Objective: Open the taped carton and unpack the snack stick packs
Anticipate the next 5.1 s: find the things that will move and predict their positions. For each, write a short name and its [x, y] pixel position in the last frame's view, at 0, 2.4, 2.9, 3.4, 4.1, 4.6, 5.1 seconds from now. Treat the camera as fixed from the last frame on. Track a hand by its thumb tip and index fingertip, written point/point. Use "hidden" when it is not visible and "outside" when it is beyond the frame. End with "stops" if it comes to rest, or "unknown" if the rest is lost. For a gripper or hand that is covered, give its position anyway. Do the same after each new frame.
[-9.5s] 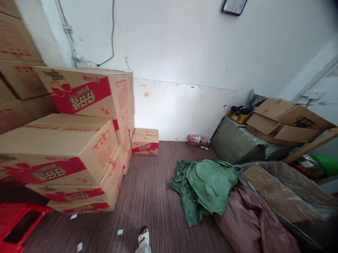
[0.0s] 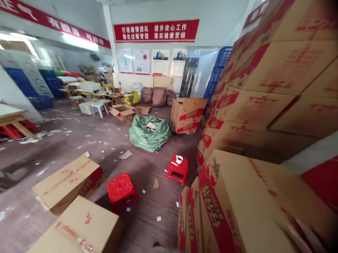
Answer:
small red plastic stool: [122, 191] [122, 191] [122, 191] [122, 189] [138, 185] [145, 181] hidden
taped brown carton with red print: [79, 228] [79, 228] [79, 228] [79, 228] [79, 228] [79, 228] [88, 226]

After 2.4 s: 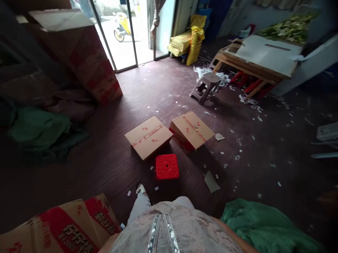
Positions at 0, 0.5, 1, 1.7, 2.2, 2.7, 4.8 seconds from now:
small red plastic stool: [167, 167] [167, 167] [164, 166] [161, 185] [156, 198] stops

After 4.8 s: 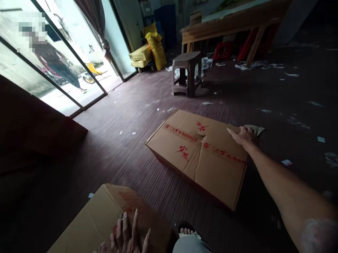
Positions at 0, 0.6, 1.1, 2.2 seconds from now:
taped brown carton with torn top: [200, 153] [178, 165] [164, 174] [138, 191]
right hand: [228, 130]/[239, 129] [215, 178]/[233, 181] [192, 178]/[201, 164] [112, 250]/[132, 239]

